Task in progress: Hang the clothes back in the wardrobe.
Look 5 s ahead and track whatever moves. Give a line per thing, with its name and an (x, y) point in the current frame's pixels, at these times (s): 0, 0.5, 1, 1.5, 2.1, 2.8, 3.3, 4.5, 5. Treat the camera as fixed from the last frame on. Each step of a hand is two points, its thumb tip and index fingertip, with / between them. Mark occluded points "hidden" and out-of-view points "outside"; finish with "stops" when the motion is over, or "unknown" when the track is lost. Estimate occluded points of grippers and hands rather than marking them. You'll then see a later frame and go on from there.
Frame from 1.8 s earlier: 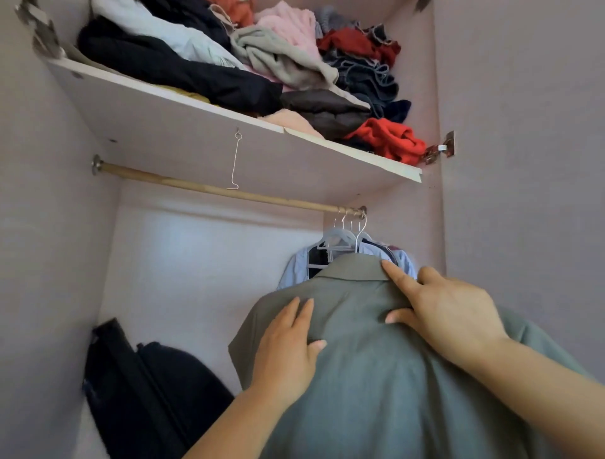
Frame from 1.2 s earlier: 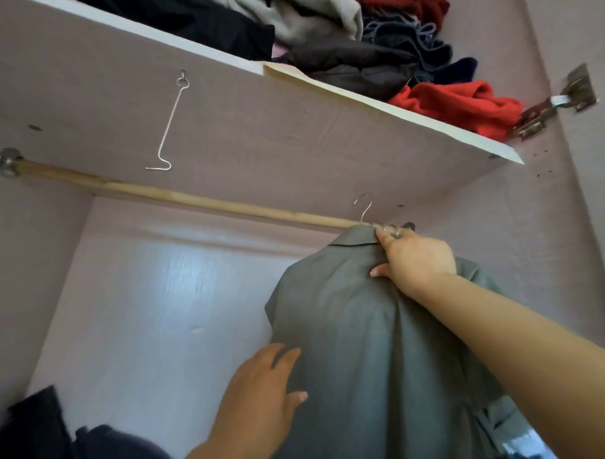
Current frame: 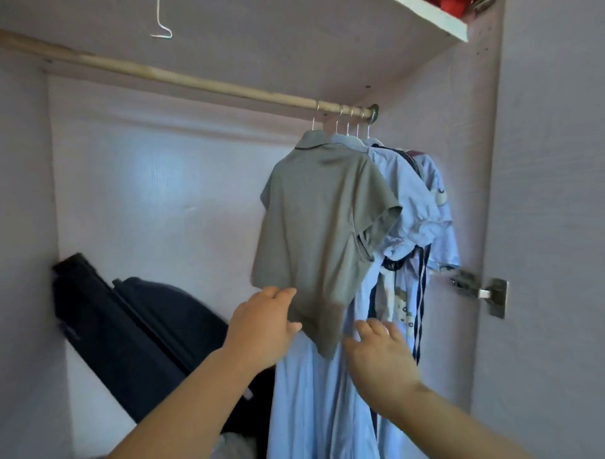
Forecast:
left hand: (302, 312)/(296, 275) outside unknown
right hand: (362, 399)/(356, 363) outside unknown

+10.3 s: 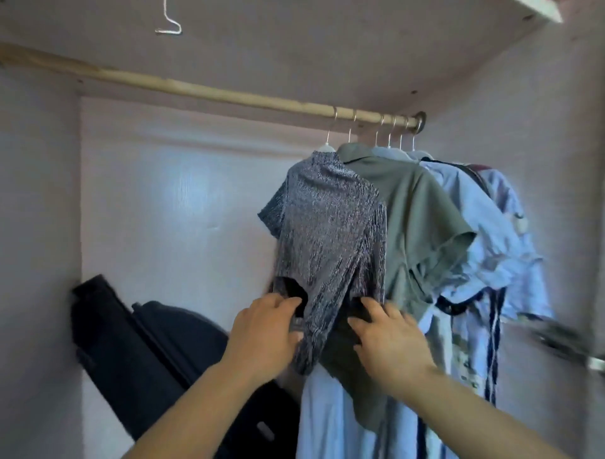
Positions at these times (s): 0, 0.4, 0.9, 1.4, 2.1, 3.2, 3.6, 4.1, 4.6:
left hand: (304, 320)/(303, 282) outside unknown
right hand: (354, 337)/(344, 312) outside unknown

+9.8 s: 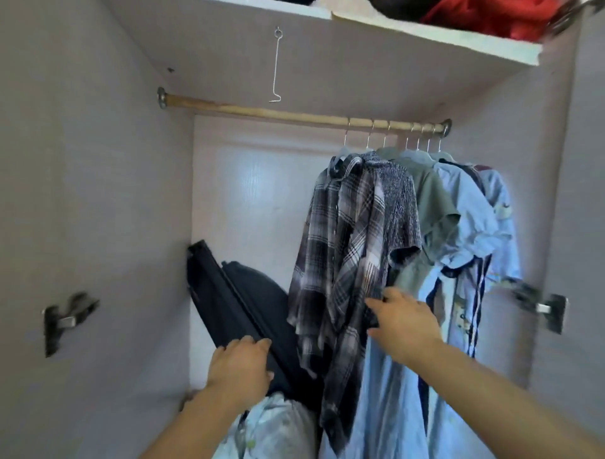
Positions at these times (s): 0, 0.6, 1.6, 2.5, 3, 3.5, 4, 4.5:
left hand: (272, 362)/(269, 327) outside unknown

